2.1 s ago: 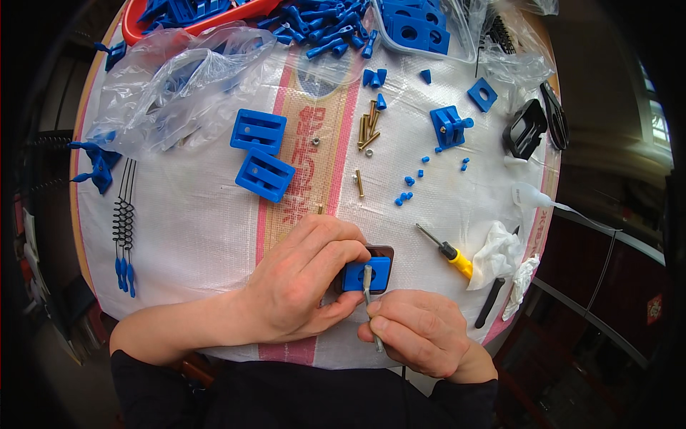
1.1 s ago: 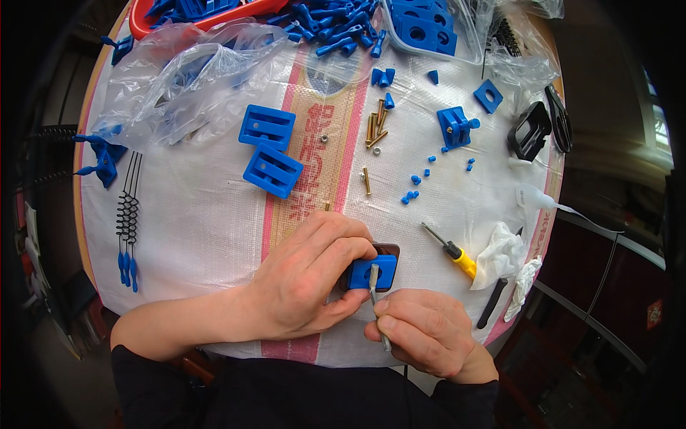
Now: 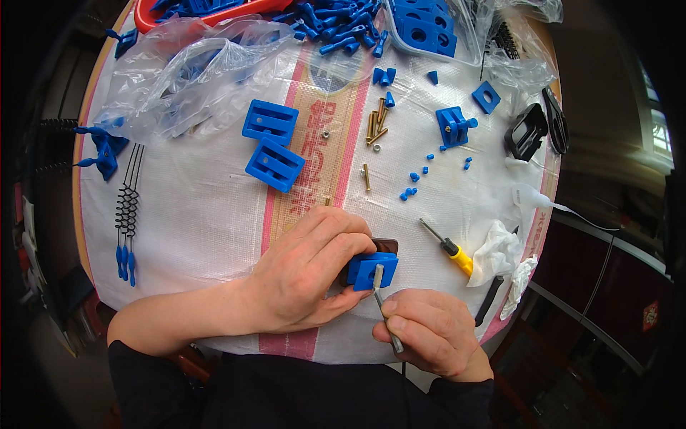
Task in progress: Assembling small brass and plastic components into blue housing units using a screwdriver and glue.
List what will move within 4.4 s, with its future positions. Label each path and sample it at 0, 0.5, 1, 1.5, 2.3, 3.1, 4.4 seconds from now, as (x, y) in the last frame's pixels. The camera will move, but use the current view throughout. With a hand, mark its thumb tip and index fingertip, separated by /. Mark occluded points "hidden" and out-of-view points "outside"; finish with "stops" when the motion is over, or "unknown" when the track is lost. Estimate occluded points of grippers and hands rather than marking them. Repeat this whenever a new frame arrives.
blue square plate with round hole: (375, 273) (385, 283) (405, 295) (382, 299) (377, 298) (375, 295) (424, 273)
L-shaped metal hex key: (384, 310) (397, 323) (414, 335) (385, 340) (383, 340) (380, 337) (435, 309)
left hand: (355, 286)/(373, 248) (352, 284)/(371, 250) (363, 304)/(389, 249) (362, 301)/(385, 275) (360, 299)/(372, 279) (358, 296)/(369, 272) (351, 281)/(369, 249)
right hand: (367, 332)/(386, 318) (378, 342)/(405, 335) (391, 349)/(424, 349) (369, 351)/(390, 352) (363, 356)/(390, 355) (360, 353)/(385, 352) (408, 314)/(446, 320)

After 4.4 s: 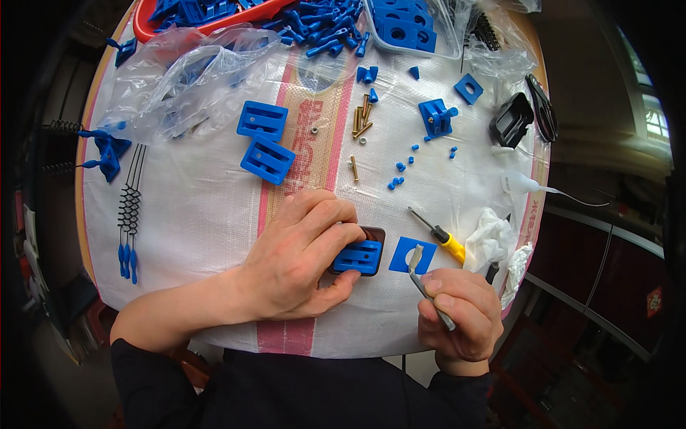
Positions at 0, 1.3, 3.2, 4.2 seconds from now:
blue square plate with round hole: (413, 256) (374, 260) (359, 251) (359, 252)
L-shaped metal hex key: (427, 292) (384, 294) (365, 282) (364, 283)
right hand: (401, 299)/(436, 300) (368, 307)/(388, 297) (353, 298)/(369, 286) (351, 299)/(369, 291)

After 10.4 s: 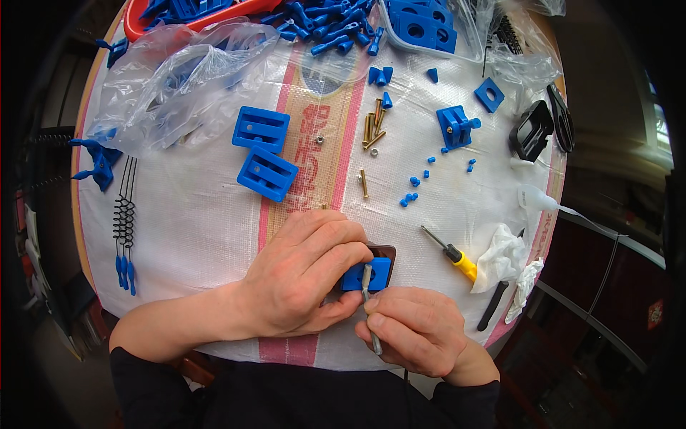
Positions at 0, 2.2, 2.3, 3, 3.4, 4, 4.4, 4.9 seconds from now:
blue square plate with round hole: (366, 275) (386, 266) (388, 265) (376, 298) (365, 296) (358, 299) (347, 280) (327, 256)
blue slotted housing: (364, 270) (385, 263) (387, 263) (378, 291) (367, 287) (360, 290) (349, 268) (330, 254)
L-shaped metal hex key: (369, 309) (417, 274) (418, 274) (371, 335) (355, 333) (376, 335) (466, 335) (510, 278)
left hand: (348, 289)/(367, 254) (355, 262)/(375, 209) (354, 265)/(373, 211) (354, 293)/(356, 270) (344, 283)/(349, 266) (334, 296)/(334, 279) (322, 279)/(320, 262) (304, 249)/(315, 231)
right hand: (352, 324)/(372, 318) (400, 279)/(423, 278) (401, 279)/(424, 279) (354, 337)/(369, 367) (352, 343)/(352, 359) (362, 326)/(379, 350) (468, 349)/(476, 327) (485, 284)/(484, 278)

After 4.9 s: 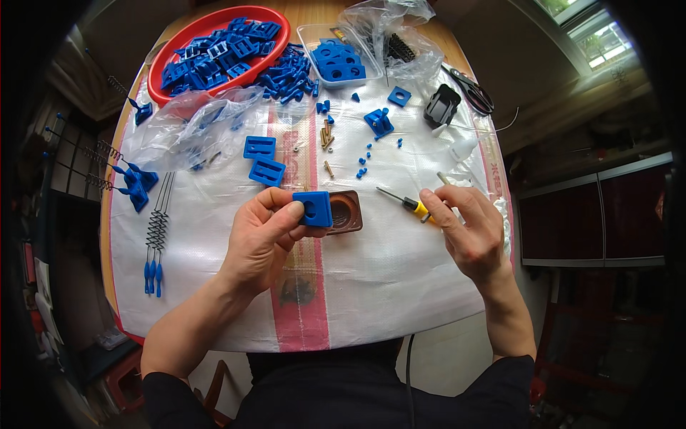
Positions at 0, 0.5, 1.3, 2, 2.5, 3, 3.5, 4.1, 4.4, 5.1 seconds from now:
blue square plate with round hole: (311, 209) (305, 205) (329, 222) (334, 227) (336, 234) (336, 231) (335, 233) (340, 231) stops
blue slotted housing: (313, 207) (307, 206) (328, 215) (332, 221) (336, 228) (335, 223) (335, 226) (339, 228) stops
L-shaped metal hex key: (456, 194) (411, 207) (411, 198) stops
left hand: (295, 201)/(300, 196) (293, 197)/(300, 181) (315, 228)/(313, 208) (322, 239)/(320, 227) (326, 242)/(326, 226) (323, 231)/(330, 211) (320, 227)/(331, 215) stops
right hand: (441, 210)/(426, 192) (414, 225)/(403, 209) (335, 232)/(346, 215) (341, 235)/(348, 224) (348, 238)/(353, 221) (349, 228)/(350, 210) (348, 231)/(349, 211) (352, 228)/(350, 212) stops

